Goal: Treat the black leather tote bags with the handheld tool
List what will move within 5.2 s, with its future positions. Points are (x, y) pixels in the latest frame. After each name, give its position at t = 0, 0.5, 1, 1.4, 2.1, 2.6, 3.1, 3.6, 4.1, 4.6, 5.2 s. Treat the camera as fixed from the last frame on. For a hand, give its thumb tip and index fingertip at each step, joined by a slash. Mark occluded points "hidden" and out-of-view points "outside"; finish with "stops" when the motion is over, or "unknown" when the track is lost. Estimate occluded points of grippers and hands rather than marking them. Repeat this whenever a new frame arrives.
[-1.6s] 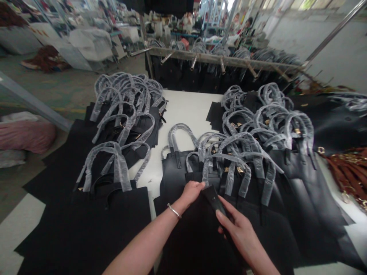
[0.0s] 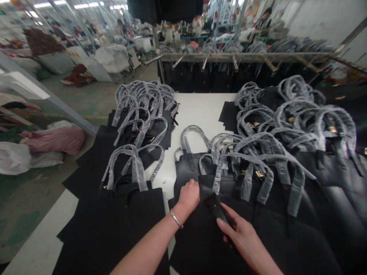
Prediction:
black handheld thread trimmer: (221, 215) (224, 221) (225, 218) (224, 211) (230, 205) (266, 224) (265, 248) (290, 257) (280, 239) (280, 233) (301, 263)
black leather tote panel with wrapped handles: (229, 243) (229, 243) (229, 243) (231, 242) (232, 242) (252, 265) (259, 270) (254, 257) (251, 245) (253, 249) (245, 253)
left hand: (196, 189)/(197, 189) (189, 186)/(193, 183) (206, 196)/(207, 192) (211, 200)/(209, 193) (213, 202)/(211, 194) (240, 228)/(239, 221) (237, 231)/(237, 207) (237, 199)/(232, 195) (242, 188)/(242, 181) (258, 208)/(263, 211) (241, 235)/(244, 243)
right hand: (219, 218)/(220, 204) (221, 224)/(221, 209) (226, 224)/(222, 207) (225, 211)/(221, 198) (228, 203)/(226, 192) (263, 221)/(258, 208) (265, 246)/(261, 235) (300, 266)/(289, 245) (287, 249)/(276, 228) (286, 240)/(274, 218) outside/(296, 246)

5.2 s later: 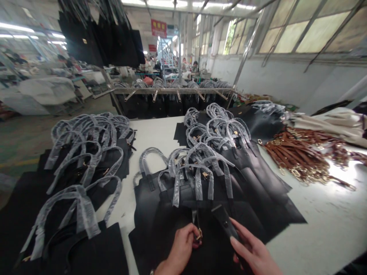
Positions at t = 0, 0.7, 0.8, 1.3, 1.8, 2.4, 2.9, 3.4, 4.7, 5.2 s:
black handheld thread trimmer: (228, 228) (213, 256) (213, 253) (242, 230) outside outside outside outside outside outside
black leather tote panel with wrapped handles: (201, 246) (202, 270) (201, 269) (200, 266) (206, 252) stops
left hand: (196, 231)/(199, 237) (197, 246)/(195, 238) (197, 248)/(196, 239) (190, 236)/(188, 225) (176, 238)/(174, 223) (234, 250)/(241, 236) (234, 245)/(240, 232) (234, 237)/(240, 229) (249, 265)/(253, 261) (246, 261)/(261, 259)
right hand: (231, 234)/(228, 218) (217, 264)/(210, 243) (215, 257)/(210, 239) (239, 232)/(236, 214) outside outside outside outside outside outside

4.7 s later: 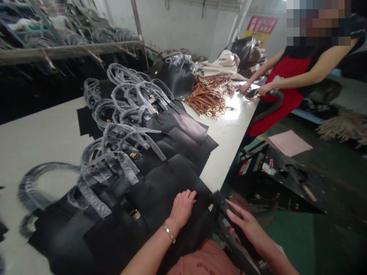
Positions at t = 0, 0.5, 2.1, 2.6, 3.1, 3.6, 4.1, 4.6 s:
black handheld thread trimmer: (228, 212) (228, 208) (156, 190) (165, 181) (173, 183) (189, 173) (221, 167) (172, 191)
black leather tote panel with wrapped handles: (153, 222) (153, 222) (154, 221) (152, 221) (153, 220) (146, 228) (156, 213) (165, 215)
left hand: (193, 201)/(195, 195) (190, 200)/(199, 190) (143, 192)/(145, 186) (143, 193)/(148, 187) (146, 191)/(148, 188) (140, 197)/(145, 194) (120, 193)/(119, 202) (156, 212)/(159, 201)
right hand: (227, 211)/(224, 201) (226, 200)/(223, 197) (153, 188)/(153, 182) (160, 182)/(162, 175) (165, 177)/(167, 174) (185, 174)/(187, 166) (222, 173)/(224, 160) (171, 192)/(171, 183)

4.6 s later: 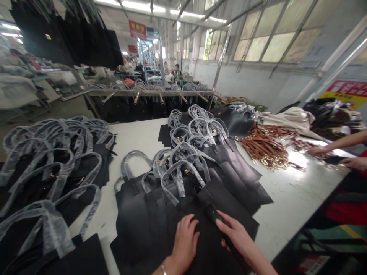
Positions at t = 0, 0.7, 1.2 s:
black handheld thread trimmer: (217, 220) (204, 209) (223, 208)
black leather tote panel with wrapped handles: (204, 241) (209, 229) (209, 229)
right hand: (218, 220)/(215, 212) (202, 210)/(200, 202) (220, 202)/(220, 199)

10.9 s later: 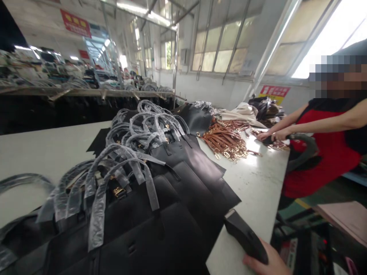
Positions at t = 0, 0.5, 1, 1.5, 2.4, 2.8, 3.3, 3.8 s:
black handheld thread trimmer: (247, 238) (240, 232) (242, 235) (241, 234) (243, 237) (250, 245) (248, 244) (246, 239)
right hand: (249, 255)/(239, 237) (247, 253)/(241, 245) (245, 249)/(245, 247) (244, 252)/(243, 247) (246, 254)/(246, 253) (247, 254)/(254, 269) (246, 254)/(251, 267) (246, 250)/(248, 258)

